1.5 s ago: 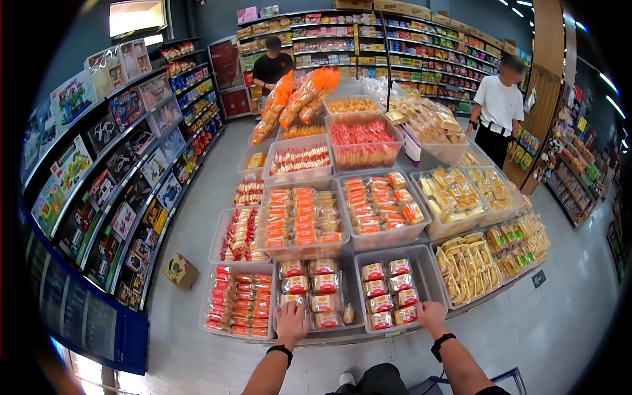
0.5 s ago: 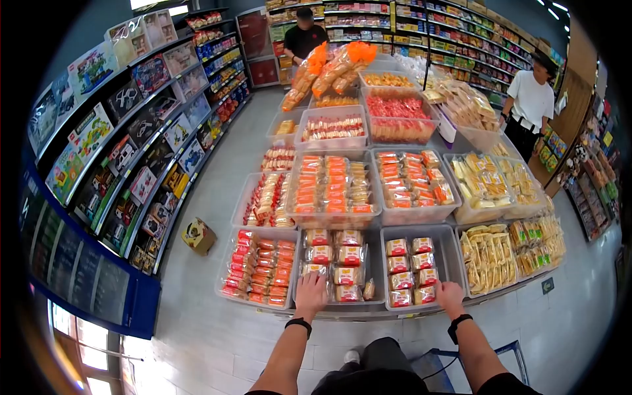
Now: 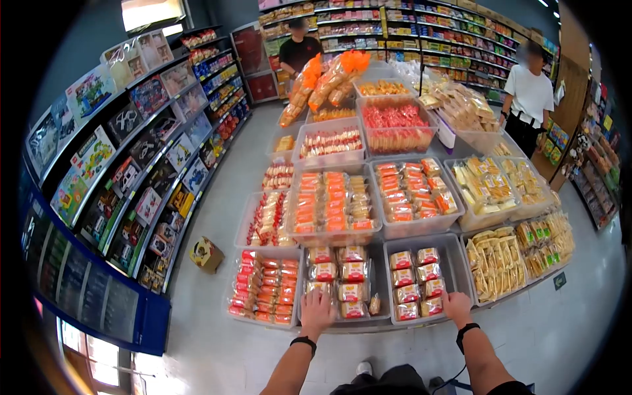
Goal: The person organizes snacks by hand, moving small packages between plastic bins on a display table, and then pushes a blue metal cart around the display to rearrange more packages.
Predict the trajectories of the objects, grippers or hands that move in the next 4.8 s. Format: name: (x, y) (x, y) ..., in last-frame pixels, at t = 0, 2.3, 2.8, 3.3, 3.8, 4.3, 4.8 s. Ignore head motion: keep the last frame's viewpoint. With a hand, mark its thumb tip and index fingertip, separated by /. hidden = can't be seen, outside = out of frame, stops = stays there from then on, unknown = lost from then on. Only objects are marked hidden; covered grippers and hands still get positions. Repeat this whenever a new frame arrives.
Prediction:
blue metal platform cart: (449, 388) (449, 388) (464, 380) (479, 371) (464, 370) (457, 373) (442, 380)

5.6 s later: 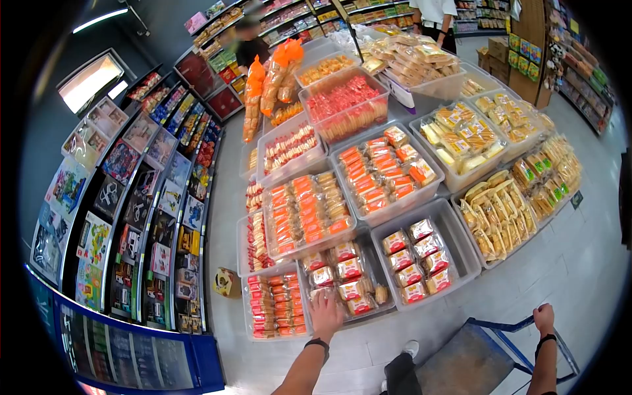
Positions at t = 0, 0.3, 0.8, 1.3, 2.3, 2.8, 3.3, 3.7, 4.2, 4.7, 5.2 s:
blue metal platform cart: (476, 357) (480, 357) (493, 353) (502, 349) (499, 351) (500, 350) (500, 350) (502, 349) (506, 351) (512, 343) (520, 314)
right hand: (537, 311)/(539, 314) (537, 312)/(539, 315) (536, 312)/(538, 316) (536, 312)/(538, 315) (537, 311)/(538, 315) (536, 312)/(537, 315) (536, 312)/(538, 315) (536, 312)/(538, 316) (536, 312)/(538, 316) (534, 316)/(536, 320) (551, 283)/(553, 287)

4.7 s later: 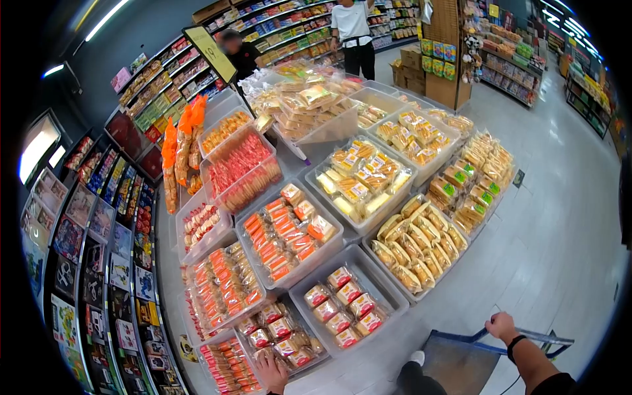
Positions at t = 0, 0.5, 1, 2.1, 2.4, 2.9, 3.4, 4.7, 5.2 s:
blue metal platform cart: (466, 358) (471, 331) (484, 315) (507, 286) (508, 277) (508, 284) (501, 293) hidden hidden
left hand: (280, 365)/(268, 354) (280, 363)/(271, 353) (290, 360)/(274, 355) (423, 279)/(403, 266) stops
right hand: (487, 324)/(492, 326) (500, 286)/(504, 287) (506, 255)/(510, 258) (507, 256)/(511, 259) (511, 236)/(515, 239) (508, 249)/(512, 253) (500, 273)/(506, 276) unknown

